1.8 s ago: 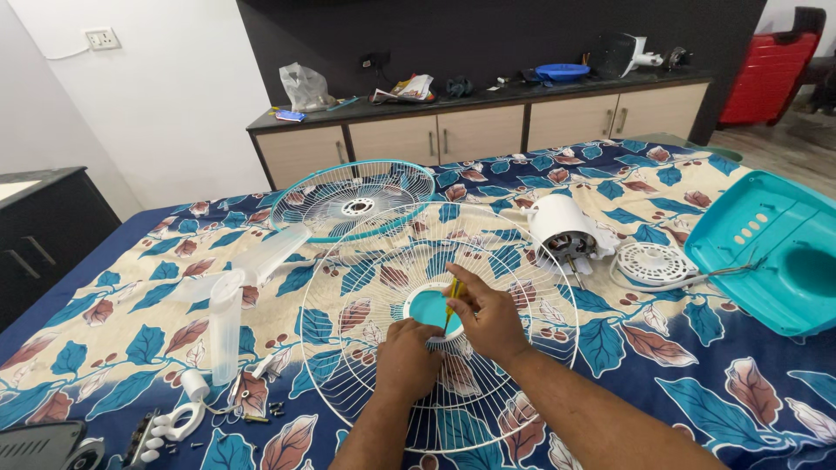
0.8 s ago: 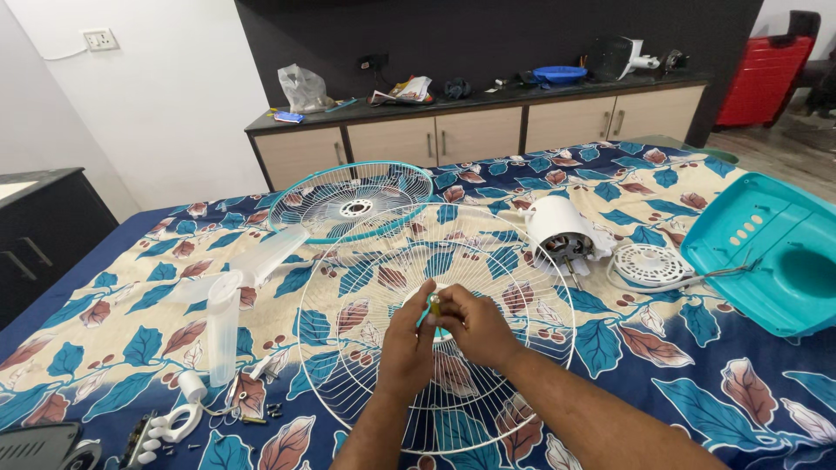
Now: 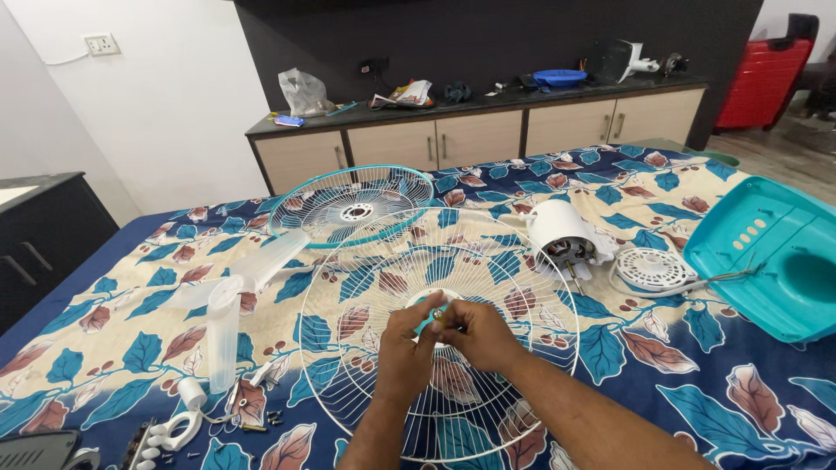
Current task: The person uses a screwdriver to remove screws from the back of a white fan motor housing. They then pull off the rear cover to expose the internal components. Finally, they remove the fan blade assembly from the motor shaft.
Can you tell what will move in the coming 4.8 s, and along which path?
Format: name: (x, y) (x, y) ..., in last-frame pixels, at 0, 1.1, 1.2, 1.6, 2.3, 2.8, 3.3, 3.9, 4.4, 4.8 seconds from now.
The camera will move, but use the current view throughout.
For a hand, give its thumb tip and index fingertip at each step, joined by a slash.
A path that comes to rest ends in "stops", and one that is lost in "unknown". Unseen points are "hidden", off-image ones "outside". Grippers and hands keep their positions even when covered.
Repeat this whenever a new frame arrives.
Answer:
yellow-handled screwdriver: (439, 317) (436, 328) (434, 329) (429, 323) (431, 325) (438, 323) (437, 327) (433, 322) (439, 323) (587, 242)
left hand: (442, 325)/(440, 299) (450, 329)/(428, 323) (452, 335)/(429, 319) (443, 330)/(430, 321) (443, 329)/(435, 316) (447, 330)/(432, 320) (453, 334)/(431, 323) (443, 327)/(439, 300) (449, 333)/(423, 319) (450, 345)/(452, 343)
right hand: (434, 332)/(444, 331) (437, 339)/(442, 338) (436, 338)/(439, 337) (434, 341)/(429, 330) (434, 342)/(441, 339) (435, 343)/(445, 338) (437, 338)/(443, 329) (433, 332)/(428, 325) (437, 340)/(442, 337) (567, 245)/(560, 246)

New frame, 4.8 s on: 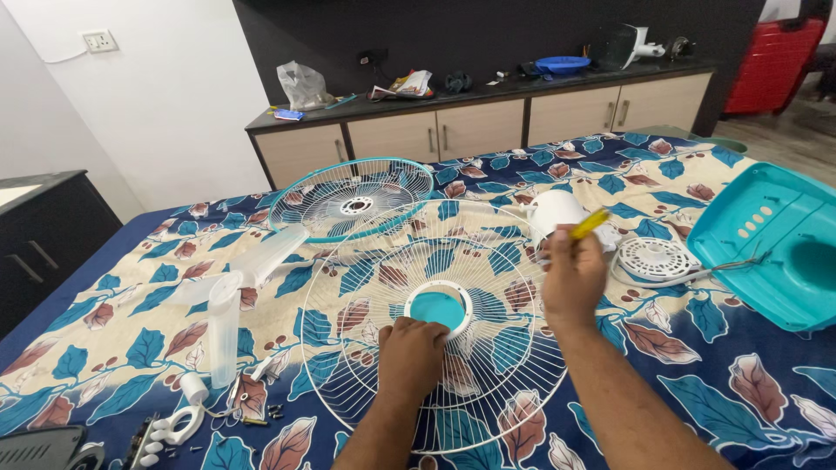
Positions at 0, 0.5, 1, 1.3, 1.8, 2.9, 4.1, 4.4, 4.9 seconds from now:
yellow-handled screwdriver: (580, 231) (584, 274) (586, 277) (587, 277) (586, 273) (629, 277) (585, 272) stops
white wire fan grille: (438, 313) (429, 311) (432, 311) (433, 313) (432, 313) (464, 244) (419, 307) stops
teal round grille cap: (436, 312) (436, 312) (436, 312) (436, 312) (436, 312) (427, 315) (243, 335) (244, 326) (182, 357)
left hand: (443, 336)/(446, 334) (433, 335)/(433, 337) (429, 329)/(427, 329) (426, 336)/(420, 334) (436, 368)/(429, 366) (401, 348)/(404, 331) (238, 368)/(236, 364) (249, 356)/(250, 353) (202, 365)/(199, 352)
right hand: (560, 235)/(554, 236) (557, 279)/(565, 284) (557, 291)/(567, 289) (558, 291)/(568, 288) (558, 292)/(570, 288) (593, 283)/(600, 281) (552, 284)/(572, 289) (549, 283)/(570, 288) (545, 286)/(566, 289)

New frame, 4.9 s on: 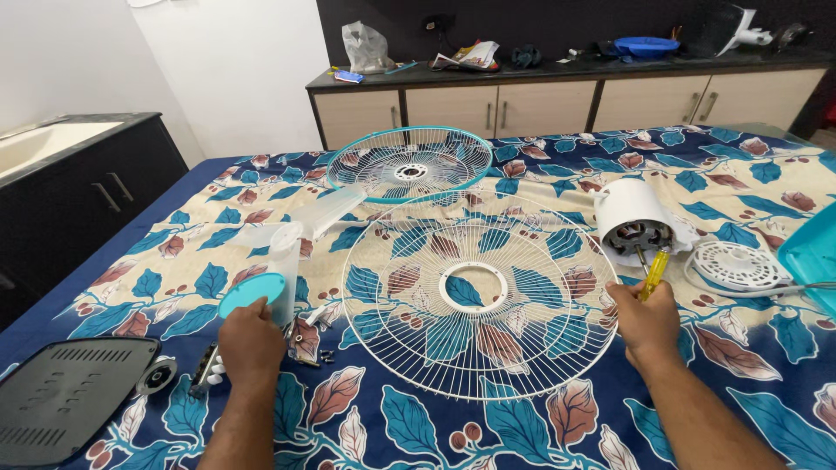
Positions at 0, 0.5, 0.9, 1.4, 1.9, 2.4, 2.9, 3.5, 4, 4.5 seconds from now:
yellow-handled screwdriver: (653, 277) (653, 276) (652, 279) (656, 278) (649, 283) (654, 283) (659, 276) (613, 280) (586, 292) (583, 302)
white wire fan grille: (474, 289) (476, 288) (476, 289) (473, 291) (473, 291) (475, 290) (469, 271) (448, 213) (418, 163) (399, 158)
left hand: (268, 306)/(265, 295) (313, 345)/(314, 334) (314, 342)/(315, 326) (311, 336)/(295, 316) (388, 333)/(353, 329) (391, 350)/(385, 331) (370, 328)/(368, 313) (389, 284)/(371, 261) (396, 199)/(371, 198) (398, 193)/(373, 205)
right hand: (610, 283)/(632, 290) (607, 285)/(629, 291) (607, 284)/(630, 290) (625, 278)/(631, 290) (618, 285)/(626, 301) (617, 287)/(634, 295) (631, 281)/(635, 283) (587, 285)/(592, 290) (555, 299)/(567, 304) (552, 308)/(569, 317)

